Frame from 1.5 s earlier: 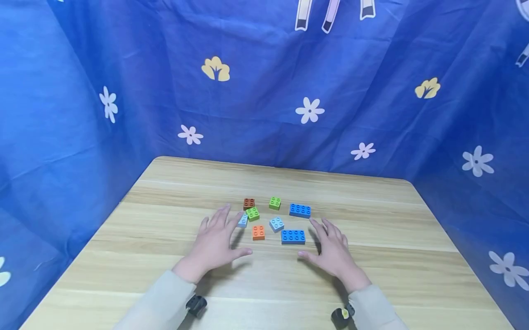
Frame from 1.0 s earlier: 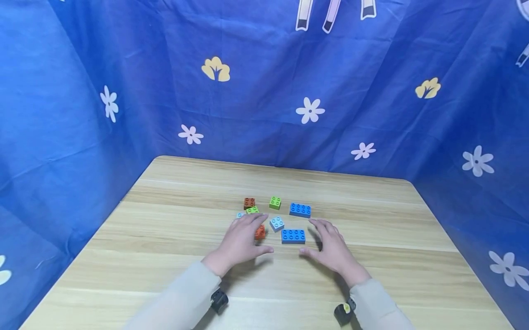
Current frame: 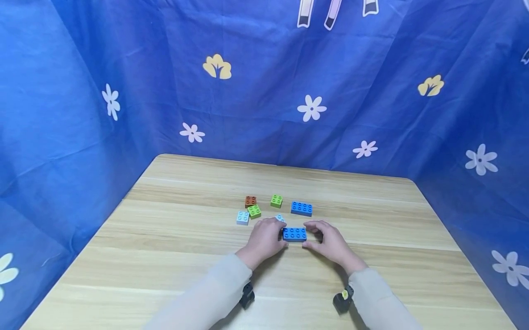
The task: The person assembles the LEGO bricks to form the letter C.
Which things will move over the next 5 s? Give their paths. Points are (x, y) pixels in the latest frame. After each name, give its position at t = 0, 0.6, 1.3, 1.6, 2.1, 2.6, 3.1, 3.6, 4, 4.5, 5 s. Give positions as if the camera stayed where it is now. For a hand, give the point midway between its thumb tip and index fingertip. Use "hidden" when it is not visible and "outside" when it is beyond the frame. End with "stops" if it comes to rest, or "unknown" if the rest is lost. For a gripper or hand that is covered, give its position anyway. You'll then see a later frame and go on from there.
long blue brick: (295, 235) (294, 237) (283, 246) (276, 256) (271, 264) stops
left hand: (273, 235) (272, 236) (259, 246) (252, 256) (247, 265) stops
right hand: (290, 235) (288, 239) (278, 248) (271, 258) (266, 267) (266, 269) (266, 269) (272, 249) (270, 228) (265, 220) (267, 227)

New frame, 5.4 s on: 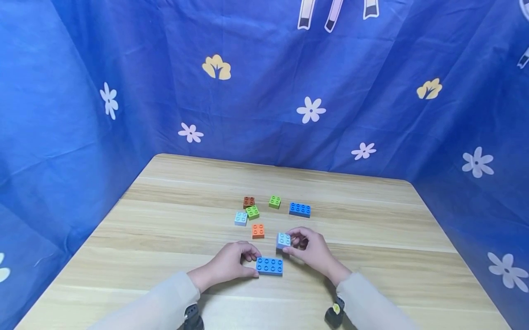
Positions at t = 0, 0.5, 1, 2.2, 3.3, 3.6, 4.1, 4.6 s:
light blue square brick: (283, 241) (284, 256) (285, 261) stops
orange square brick: (258, 231) (258, 231) (258, 231) (258, 231) (259, 235) (257, 239) (256, 256) (257, 260)
left hand: (246, 269) (246, 269) (246, 269) (242, 247) (242, 236) (240, 242) (238, 259) (238, 264)
right hand: (271, 243) (272, 260) (273, 264) stops

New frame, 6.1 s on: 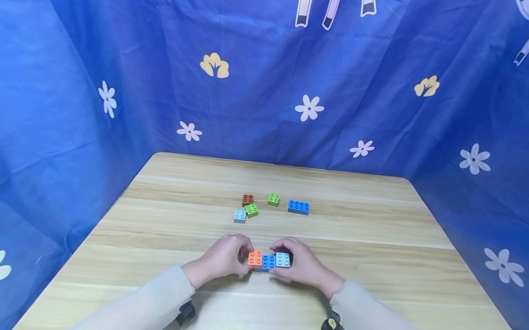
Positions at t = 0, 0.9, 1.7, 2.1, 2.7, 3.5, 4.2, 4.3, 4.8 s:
light blue square brick: (240, 216) (240, 216) (240, 216) (240, 215) (235, 222) (252, 250) (256, 254) stops
left hand: (236, 263) (237, 263) (220, 217) (223, 216) (219, 224) (236, 254) (240, 259) stops
right hand: (256, 262) (244, 263) unknown

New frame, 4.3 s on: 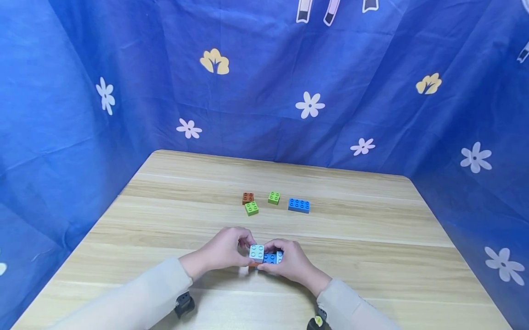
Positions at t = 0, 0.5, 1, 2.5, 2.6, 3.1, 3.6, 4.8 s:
lime green square brick: (251, 208) (251, 208) (251, 208) (251, 208) (251, 208) (250, 209) (247, 219) (256, 249)
left hand: (240, 259) (239, 261) (239, 261) (235, 211) (235, 211) (233, 212) (229, 221) (238, 253)

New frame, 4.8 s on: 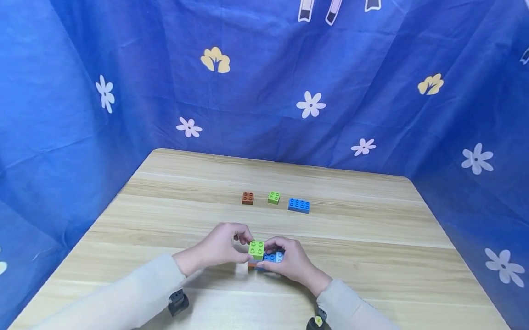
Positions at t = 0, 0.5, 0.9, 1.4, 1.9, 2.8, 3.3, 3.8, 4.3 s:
brown square brick: (248, 198) (248, 198) (248, 198) (248, 198) (248, 198) (248, 198) (248, 199) (247, 202) (247, 215)
left hand: (238, 253) (237, 255) (236, 255) (237, 254) (231, 243) (229, 198) (233, 197) (231, 203) (232, 216)

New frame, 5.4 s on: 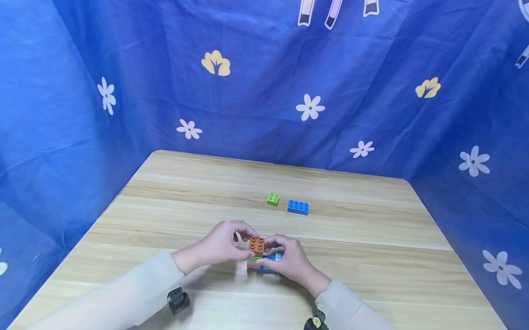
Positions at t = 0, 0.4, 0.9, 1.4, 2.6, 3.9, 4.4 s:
long blue brick: (298, 207) (298, 207) (298, 207) (298, 207) (297, 208) (279, 224) (274, 240)
right hand: (246, 256) (246, 256) (245, 255) (263, 241) (281, 207) (262, 225) (257, 241)

